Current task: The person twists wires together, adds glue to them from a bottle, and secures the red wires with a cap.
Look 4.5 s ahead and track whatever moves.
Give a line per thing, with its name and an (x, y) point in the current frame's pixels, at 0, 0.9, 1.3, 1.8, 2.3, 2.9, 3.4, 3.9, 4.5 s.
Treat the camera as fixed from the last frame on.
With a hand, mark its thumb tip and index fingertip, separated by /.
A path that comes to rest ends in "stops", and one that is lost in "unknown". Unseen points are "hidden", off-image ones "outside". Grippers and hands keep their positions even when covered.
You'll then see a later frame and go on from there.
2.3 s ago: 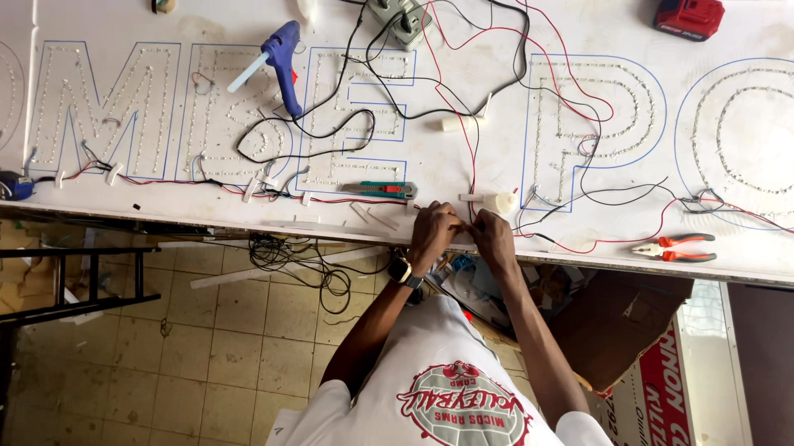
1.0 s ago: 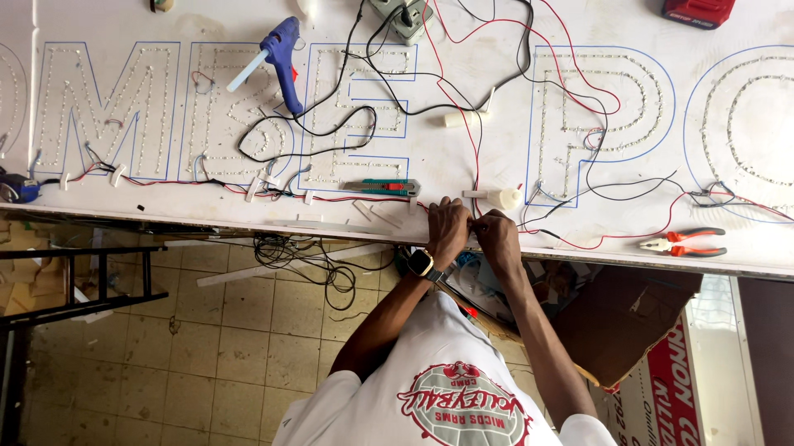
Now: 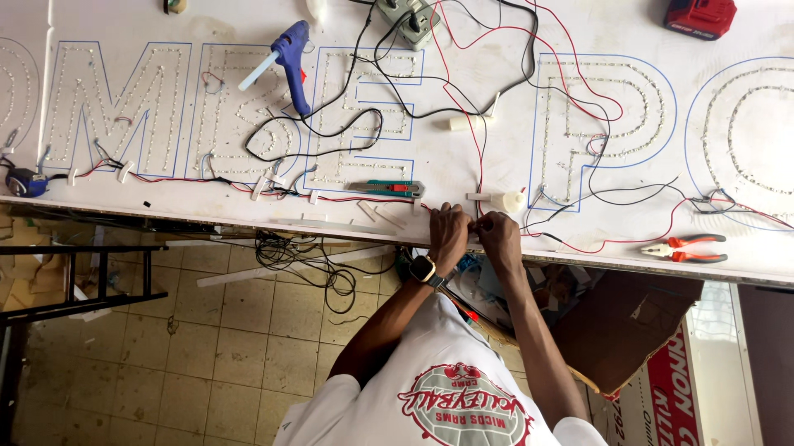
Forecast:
red and black thin wires: (474, 225) (475, 224) (474, 225) (476, 221) (477, 219) (476, 221) (477, 219) (477, 204) (472, 173)
left hand: (463, 231)/(469, 230) (474, 227)/(469, 227) (474, 226)/(473, 228) (471, 217)/(472, 219) (477, 220)/(473, 212) (477, 223)/(469, 220) (402, 226)/(409, 215) (419, 212)/(424, 199) (455, 177)/(454, 181)
right hand: (475, 229)/(476, 225) (474, 228)/(474, 222) (477, 229)/(476, 222) (478, 226)/(473, 221) (478, 226)/(473, 222) (478, 227)/(478, 228) (474, 226)/(474, 222) (419, 212)/(422, 206) (459, 181)/(461, 185)

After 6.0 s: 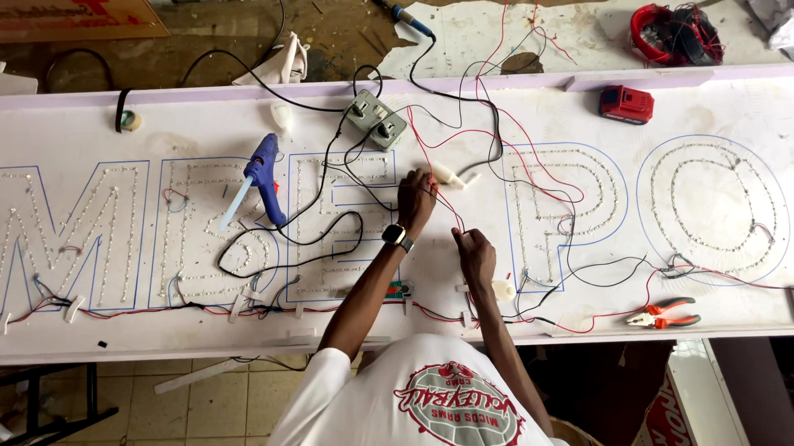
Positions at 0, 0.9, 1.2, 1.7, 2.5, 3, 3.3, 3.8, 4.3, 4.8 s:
red and black thin wires: (457, 223) (458, 216) (456, 216) (457, 211) (452, 200) (447, 196) stops
long whitish plastic bottle: (447, 175) (419, 154) (411, 149) (417, 150) (424, 124) (419, 120) stops
black soldering iron cord with plug: (478, 164) (431, 176) (450, 169) (450, 165) (440, 132) (423, 166) (419, 177) (409, 188) (413, 173) (425, 159)
left hand: (437, 184)/(433, 184) (458, 183)/(449, 192) (464, 185)/(453, 186) (468, 181)/(454, 175) (433, 163)/(436, 144) (381, 154)/(385, 149) (390, 182)/(394, 184) (374, 175)/(373, 182) (404, 183)/(393, 166) (432, 153)/(439, 151)
right hand: (452, 228)/(462, 243) (454, 230)/(464, 230) (459, 230)/(467, 231) (460, 225)/(466, 222) (456, 205)/(462, 211) (452, 204)/(456, 209) stops

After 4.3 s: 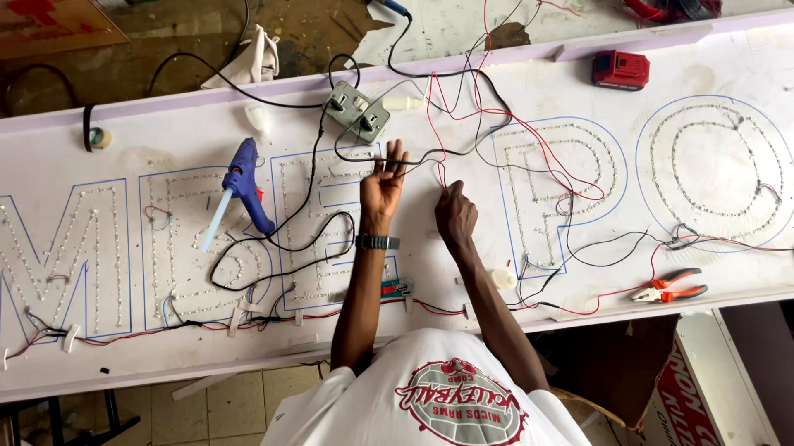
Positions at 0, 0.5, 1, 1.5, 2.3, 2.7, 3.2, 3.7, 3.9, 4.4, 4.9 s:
black soldering iron cord with plug: (403, 161) (415, 144) (414, 174) (404, 152) (412, 160) (414, 171) (405, 175) (378, 157) (377, 179) (402, 158) (395, 165)
left hand: (395, 172)/(381, 155) (422, 137)/(429, 134) (407, 163)/(435, 172) (425, 160)/(398, 166) (375, 120)/(364, 111) (380, 108)/(373, 107) (349, 115)/(357, 111) (299, 134)/(278, 96) (290, 134)/(272, 115) (422, 151)/(418, 147) (393, 169)/(409, 161)

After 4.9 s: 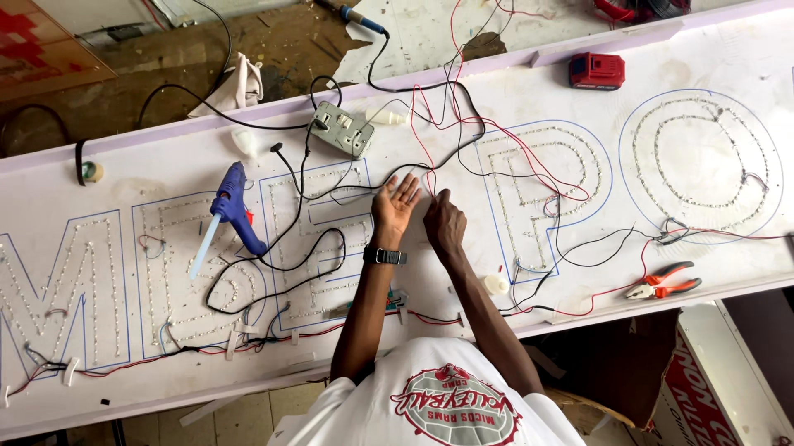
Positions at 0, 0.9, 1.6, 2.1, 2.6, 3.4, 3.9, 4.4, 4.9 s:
black soldering iron cord with plug: (385, 181) (356, 167) (377, 175) (379, 201) (385, 202) (366, 210) (374, 203) (379, 215) (364, 212)
left hand: (383, 184)/(398, 176) (352, 190)/(333, 166) (374, 183)/(395, 189) (373, 185)/(362, 158) (374, 174)/(378, 157) (347, 189)/(353, 193) (352, 167)/(362, 175) (364, 166)/(369, 154) (313, 186)/(314, 175)

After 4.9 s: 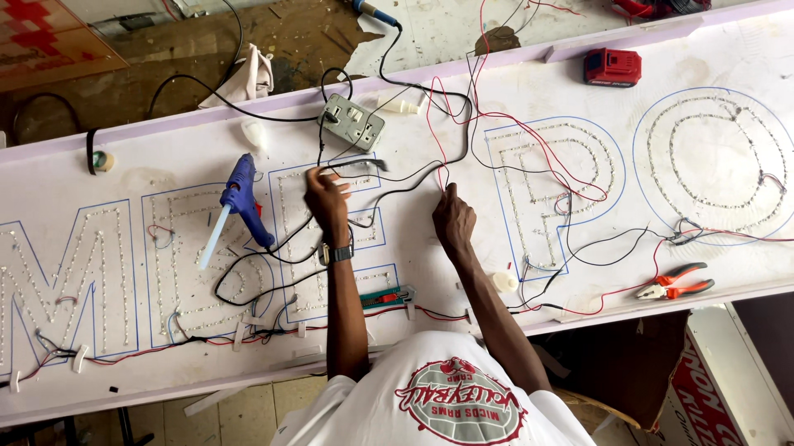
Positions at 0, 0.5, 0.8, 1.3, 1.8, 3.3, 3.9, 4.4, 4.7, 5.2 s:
black soldering iron cord with plug: (372, 204) (344, 203) (373, 197) stops
left hand: (322, 177)/(323, 166) (273, 189)/(261, 172) (435, 187)/(420, 190) (442, 125)/(447, 120) (454, 37)/(448, 53) (450, 165)/(435, 162) (446, 171)/(440, 151) (450, 174)/(448, 170) (444, 174)/(445, 168) (446, 171)/(438, 154)
right hand: (446, 194)/(447, 197) (447, 196)/(449, 196) (447, 195)/(451, 195) (446, 193)/(447, 194) (451, 192)/(450, 195) (445, 214)/(443, 179) (446, 206)/(445, 185) (441, 153)/(448, 160) (438, 148)/(446, 155) (428, 135)/(433, 151)

